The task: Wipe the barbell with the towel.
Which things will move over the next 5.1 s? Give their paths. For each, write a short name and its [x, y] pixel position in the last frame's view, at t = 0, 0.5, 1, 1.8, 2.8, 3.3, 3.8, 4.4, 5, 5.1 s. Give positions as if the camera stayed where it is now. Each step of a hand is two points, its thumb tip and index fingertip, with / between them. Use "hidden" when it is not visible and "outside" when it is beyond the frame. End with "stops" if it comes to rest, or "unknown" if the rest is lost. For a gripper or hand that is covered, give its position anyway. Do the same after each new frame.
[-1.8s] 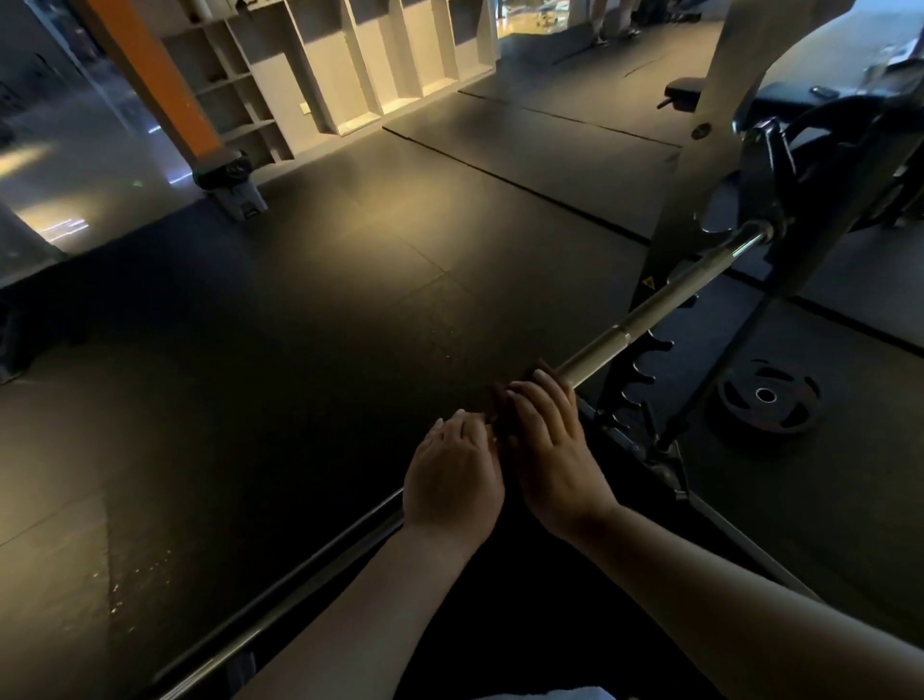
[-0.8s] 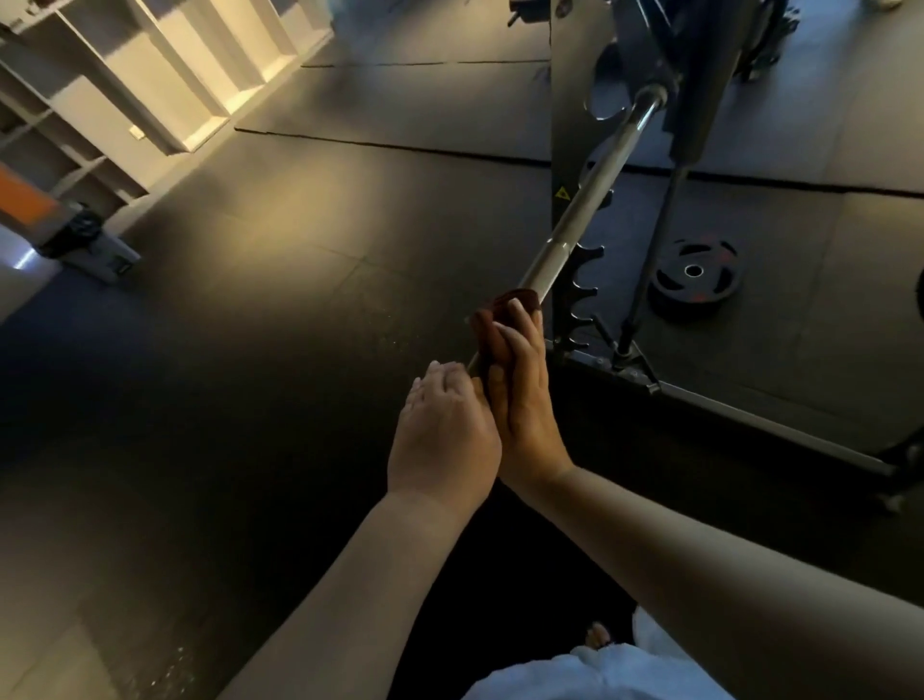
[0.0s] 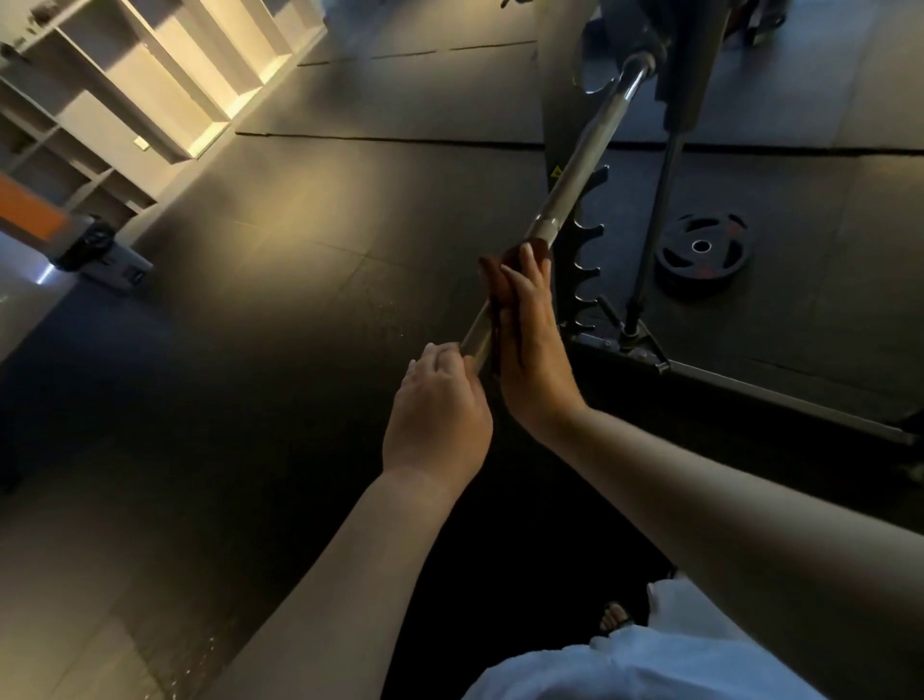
dark red towel: [505, 271] [517, 260] [521, 254] [524, 216] [500, 264] [504, 264] [516, 242] [549, 167] [534, 208] [535, 209]
left hand: [473, 366]/[470, 359] [472, 361]/[468, 351] [490, 342]/[476, 325] [491, 337]/[480, 325] [497, 344]/[473, 317] [499, 339]/[474, 312] [520, 301]/[494, 282] [523, 277]/[504, 271] [521, 260]/[506, 274] [520, 256]/[506, 274]
right hand: [492, 318]/[499, 263] [493, 312]/[519, 253] [497, 310]/[517, 245] [528, 241]/[517, 214] [494, 308]/[481, 270] [512, 306]/[481, 272] [537, 262]/[506, 236] [559, 179]/[540, 165] [541, 209]/[519, 212] [549, 202]/[526, 206]

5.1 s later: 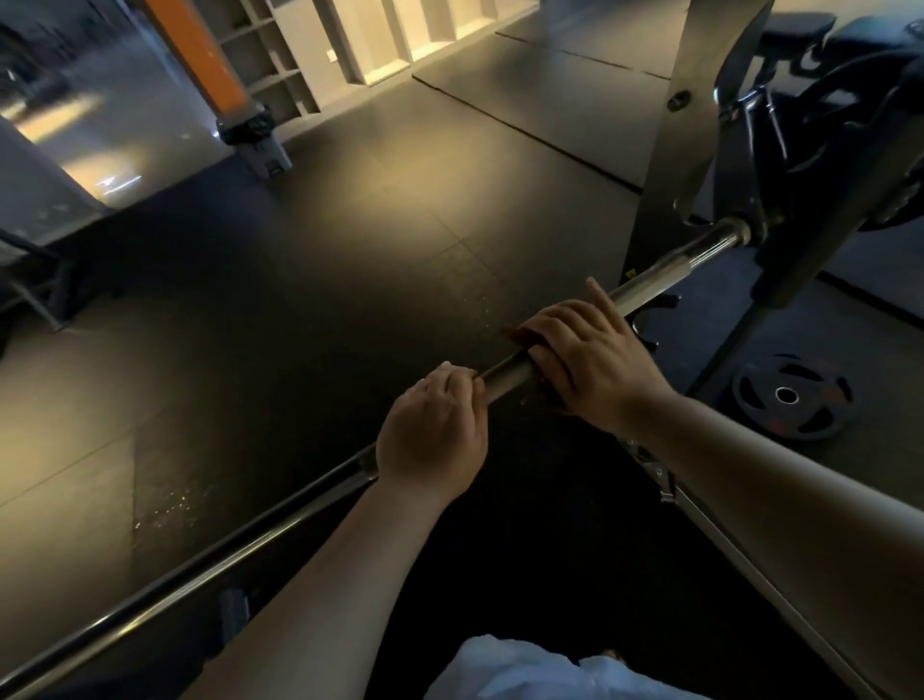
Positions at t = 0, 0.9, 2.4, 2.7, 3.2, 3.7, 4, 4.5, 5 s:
dark red towel: [527, 339] [539, 320] [551, 321] [557, 311] [530, 337] [530, 334] [557, 307] [539, 325] [540, 327]
left hand: [479, 384]/[471, 384] [479, 393]/[470, 376] [504, 379]/[496, 372] [503, 374]/[500, 379] [511, 373]/[503, 372] [512, 375]/[502, 374] [510, 370]/[505, 372] [510, 376]/[502, 370] [511, 376]/[502, 363]
right hand: [536, 343]/[526, 329] [533, 334]/[531, 318] [550, 355]/[546, 314] [550, 316]/[545, 314] [525, 359]/[525, 335] [524, 347]/[520, 336] [557, 303]/[559, 311] [534, 359]/[524, 321] [543, 345]/[526, 324]

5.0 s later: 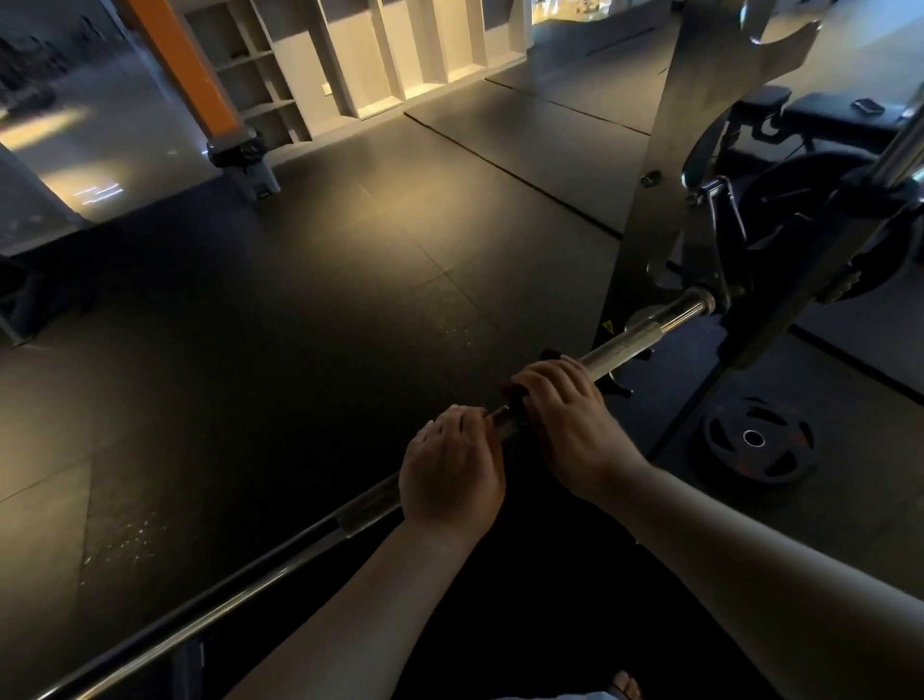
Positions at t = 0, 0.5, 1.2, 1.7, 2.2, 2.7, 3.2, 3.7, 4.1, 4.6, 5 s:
dark red towel: [521, 387] [540, 372] [521, 388] [512, 393] [556, 366] [577, 346] [588, 342] [590, 346] [575, 355] [583, 345] [564, 355]
left hand: [492, 433]/[484, 419] [494, 425]/[489, 420] [499, 427]/[490, 418] [502, 428]/[490, 418] [505, 419]/[498, 413] [519, 405]/[512, 411] [534, 402]/[521, 403] [535, 401]/[523, 399] [530, 403]/[519, 399] [532, 403]/[518, 399] [517, 409]/[510, 391]
right hand: [523, 405]/[508, 382] [555, 377]/[541, 361] [523, 403]/[511, 384] [528, 420]/[510, 381] [569, 374]/[552, 347] [585, 358]/[567, 339] [597, 352]/[577, 347] [603, 357]/[583, 342] [589, 362]/[567, 350] [594, 361]/[581, 336] [576, 369]/[563, 345]

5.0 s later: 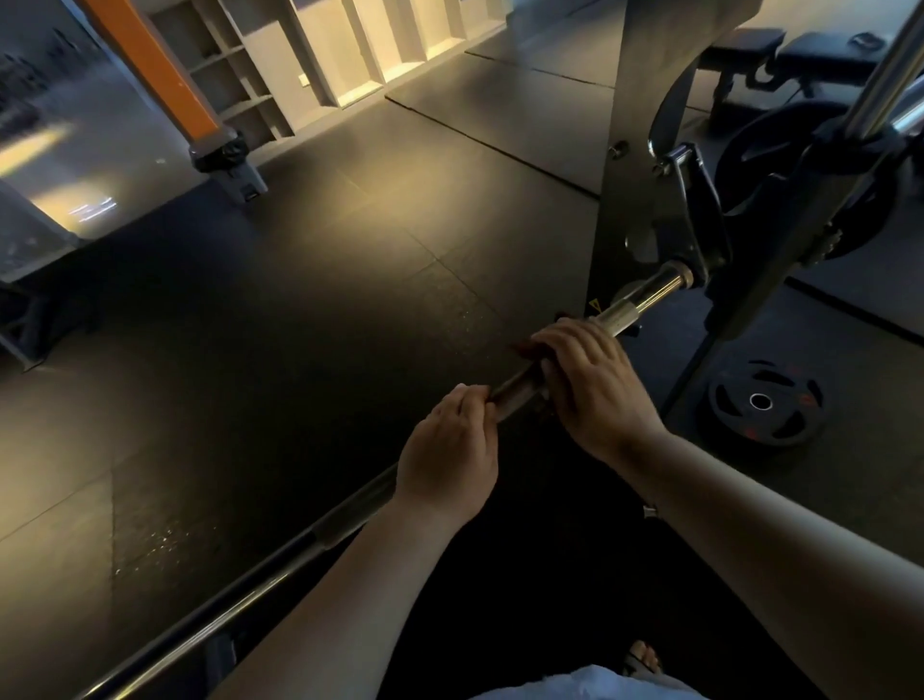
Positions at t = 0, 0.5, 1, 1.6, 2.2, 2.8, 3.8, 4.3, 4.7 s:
dark red towel: [536, 346] [527, 351] [507, 367] [499, 379] [445, 420] [439, 424] [399, 459] [376, 471] [393, 458]
left hand: [489, 407]/[484, 388] [481, 418]/[477, 404] [443, 450]/[443, 418] [427, 457]/[432, 427] [432, 474]/[430, 441] [396, 477]/[396, 456] [324, 535]/[338, 519] [313, 550]/[332, 529] [316, 547]/[336, 507]
right hand: [548, 360]/[534, 336] [539, 361]/[532, 330] [515, 387]/[515, 352] [503, 401]/[506, 369] [435, 450]/[451, 406] [451, 447]/[448, 407] [395, 493]/[410, 451] [366, 518]/[388, 468] [388, 500]/[406, 450]

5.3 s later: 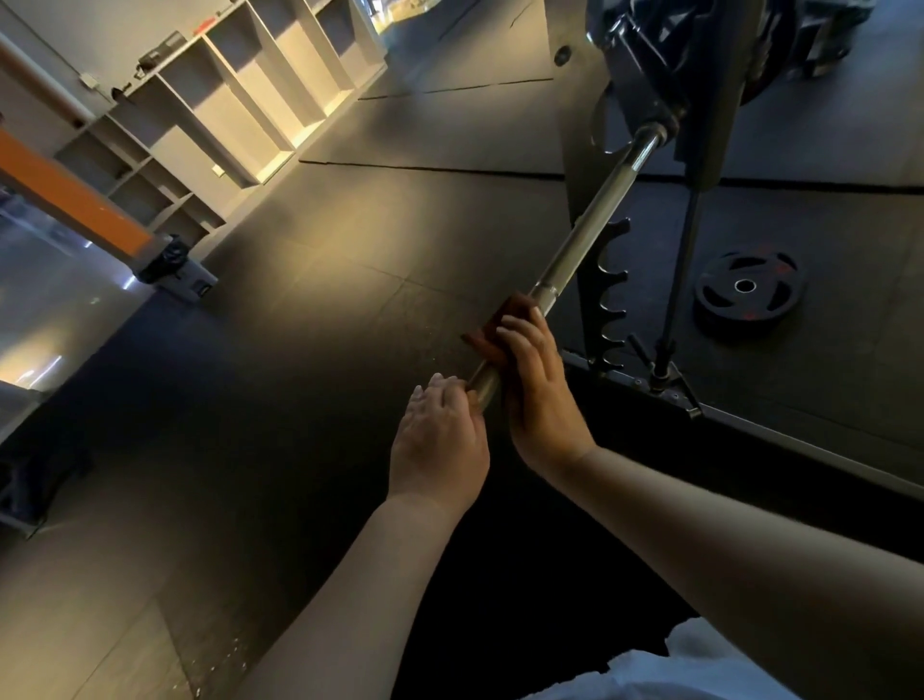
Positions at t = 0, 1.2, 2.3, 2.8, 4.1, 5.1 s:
dark red towel: [498, 331] [543, 263] [551, 250] [558, 240] [583, 205] [606, 155]
left hand: [474, 403]/[465, 383] [528, 320]/[513, 311] [572, 293]/[546, 277] [564, 282]/[542, 267] [588, 234]/[564, 231] [593, 223]/[576, 227]
right hand: [497, 379]/[505, 327] [558, 285]/[545, 244] [561, 279]/[540, 224] [571, 278]/[550, 221] [598, 229]/[579, 204] [618, 154]/[612, 150]

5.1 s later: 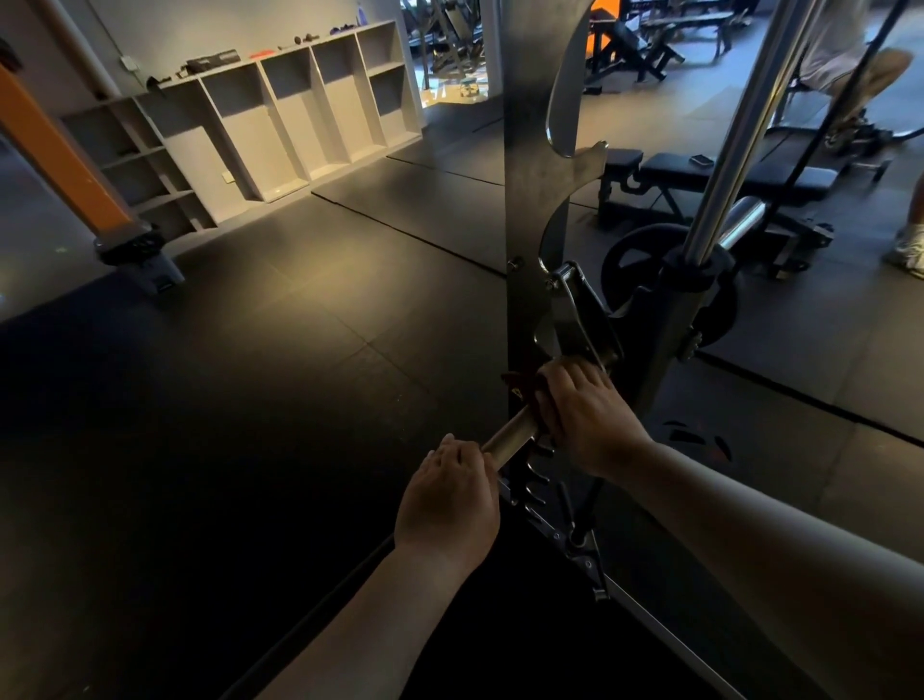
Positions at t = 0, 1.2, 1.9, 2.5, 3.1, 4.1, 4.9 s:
dark red towel: [530, 384] [538, 393] [534, 381] [513, 415] [542, 380] [522, 411] [544, 384]
left hand: [490, 465]/[479, 450] [498, 460]/[484, 441] [495, 457]/[483, 443] [496, 461]/[484, 447] [512, 443]/[500, 435] [515, 446]/[507, 436] [497, 458]/[484, 436]
right hand: [539, 393]/[540, 376] [535, 441]/[546, 379] [538, 399]/[534, 375] [514, 450]/[509, 404] [548, 400]/[548, 362] [514, 451]/[528, 394] [538, 421]/[546, 378]

